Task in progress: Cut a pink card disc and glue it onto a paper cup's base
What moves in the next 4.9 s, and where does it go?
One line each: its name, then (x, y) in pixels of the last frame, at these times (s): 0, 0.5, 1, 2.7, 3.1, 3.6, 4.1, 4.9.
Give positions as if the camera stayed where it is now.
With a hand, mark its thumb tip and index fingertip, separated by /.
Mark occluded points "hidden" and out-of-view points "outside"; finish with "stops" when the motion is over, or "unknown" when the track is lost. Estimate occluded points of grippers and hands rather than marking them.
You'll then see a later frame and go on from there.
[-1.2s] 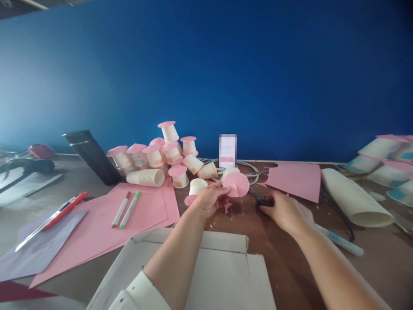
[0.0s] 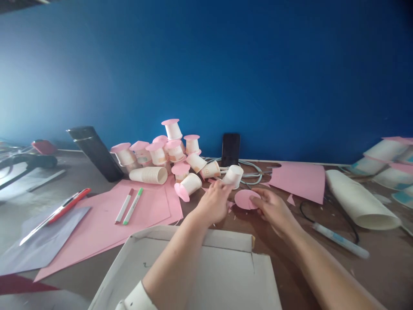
pink card disc: (247, 199) (245, 209) stops
white and blue glue stick: (340, 240) hidden hidden hidden (269, 189) (257, 197) (262, 200) (268, 197)
left hand: (228, 204)/(237, 189) (236, 206)/(242, 209) (236, 210)/(240, 210) (232, 211)/(236, 212) (232, 211)/(237, 212) (242, 197)/(242, 190) (254, 200)/(248, 201) (231, 200)/(229, 209)
right hand: (251, 195)/(251, 190) (256, 168)/(256, 160) (244, 158)/(237, 160) unknown

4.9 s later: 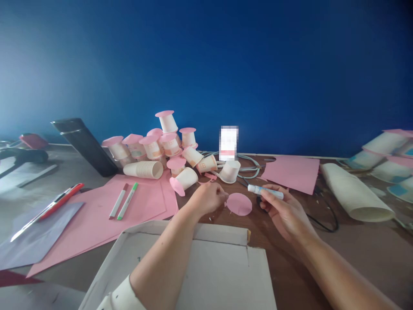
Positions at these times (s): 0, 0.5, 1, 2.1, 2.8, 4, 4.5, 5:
pink card disc: (239, 204) (239, 204) (239, 204) (245, 203) (245, 203) (240, 190) (249, 196) (248, 203)
white and blue glue stick: (265, 192) (267, 193) (268, 193) (264, 195) (261, 199) (269, 189) (273, 215) (274, 214)
left hand: (227, 195)/(225, 203) (213, 205)/(219, 198) (226, 206)/(229, 201) (238, 204)/(235, 203) (235, 205)/(237, 207) (231, 192)/(233, 193) (241, 195)/(241, 200) (241, 208)/(245, 213)
right hand: (263, 190)/(263, 187) (265, 191)/(262, 190) (267, 190)/(265, 190) (268, 190)/(267, 193) (264, 193)/(264, 197) (271, 185)/(267, 182) (258, 193)/(254, 207) (256, 201)/(256, 208)

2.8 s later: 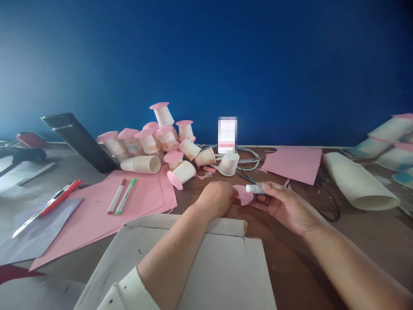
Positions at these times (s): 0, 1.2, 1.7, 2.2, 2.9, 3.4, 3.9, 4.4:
pink card disc: (243, 195) (238, 181) (246, 188) (246, 194) (245, 202) (246, 206) (244, 203) (244, 203)
white and blue glue stick: (259, 189) (268, 180) (271, 206) (273, 204) (268, 208) (263, 212) (259, 200) (258, 193)
left hand: (234, 197)/(235, 199) (229, 184)/(232, 185) (240, 186)/(240, 192) (240, 199)/(244, 204) (248, 200)/(249, 196) (246, 199)/(246, 203) (243, 193)/(243, 204) (244, 192)/(245, 199)
right hand: (263, 184)/(262, 187) (270, 175)/(266, 173) (257, 184)/(253, 198) (255, 192)/(255, 199) (252, 193)/(257, 204) (248, 192)/(252, 206) (259, 188)/(260, 198) (255, 191)/(256, 188)

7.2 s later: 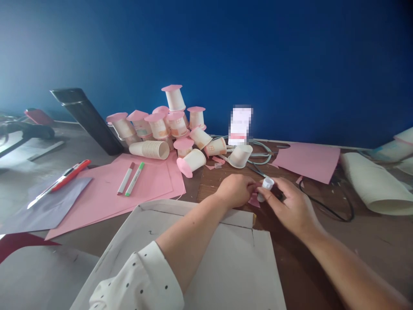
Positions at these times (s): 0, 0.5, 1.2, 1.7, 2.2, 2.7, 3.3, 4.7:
white and blue glue stick: (265, 189) (259, 189) (257, 193) (265, 186) (258, 190) (255, 194) (265, 186) (284, 178)
right hand: (260, 188)/(262, 185) (257, 192)/(252, 179) (256, 196)/(252, 183) (266, 186)/(267, 178) (258, 191)/(256, 183) (255, 196)/(252, 188) (265, 187)/(267, 180) (287, 171)/(282, 170)

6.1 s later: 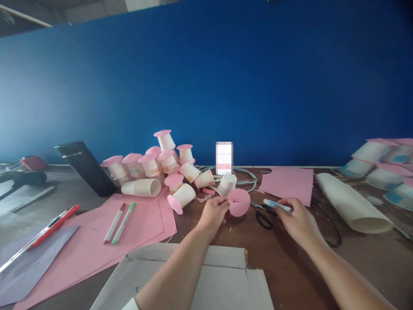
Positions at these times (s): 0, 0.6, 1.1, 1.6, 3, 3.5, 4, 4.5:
pink card disc: (239, 202) (238, 201) (252, 203) (255, 200) (254, 200) (254, 200) (254, 201) (250, 202)
left hand: (235, 198)/(235, 202) (234, 201)/(239, 208) (252, 217)/(256, 210) (239, 203)/(236, 198) (251, 210)/(247, 213) (253, 211)/(248, 213) (254, 211)/(249, 215) (252, 209)/(245, 217)
right hand: (276, 204)/(279, 205) (272, 202)/(271, 199) (257, 207)/(256, 218) (259, 207)/(259, 217) (255, 207)/(258, 215) stops

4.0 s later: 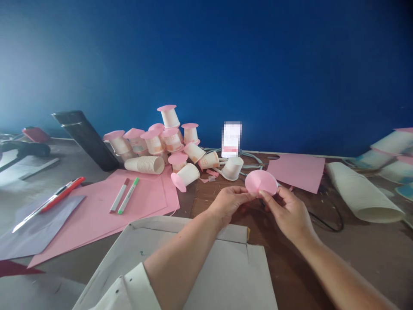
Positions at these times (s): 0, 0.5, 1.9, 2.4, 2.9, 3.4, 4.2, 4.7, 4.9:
pink card disc: (261, 183) (257, 184) (262, 190) (264, 191) (265, 191) (267, 190) (261, 189) (263, 191) (264, 191)
left hand: (262, 193)/(254, 197) (258, 192)/(250, 198) (258, 198)/(251, 200) (259, 197)/(253, 201) (262, 197)/(255, 202) (267, 204)/(260, 202) (261, 196)/(255, 201) stops
right hand: (261, 191)/(265, 198) (262, 190)/(263, 196) (271, 185)/(269, 181) (266, 188)/(264, 184) (262, 189)/(262, 183) (264, 189)/(265, 185) (267, 187)/(265, 184) (261, 191)/(262, 186) (261, 190)/(263, 187)

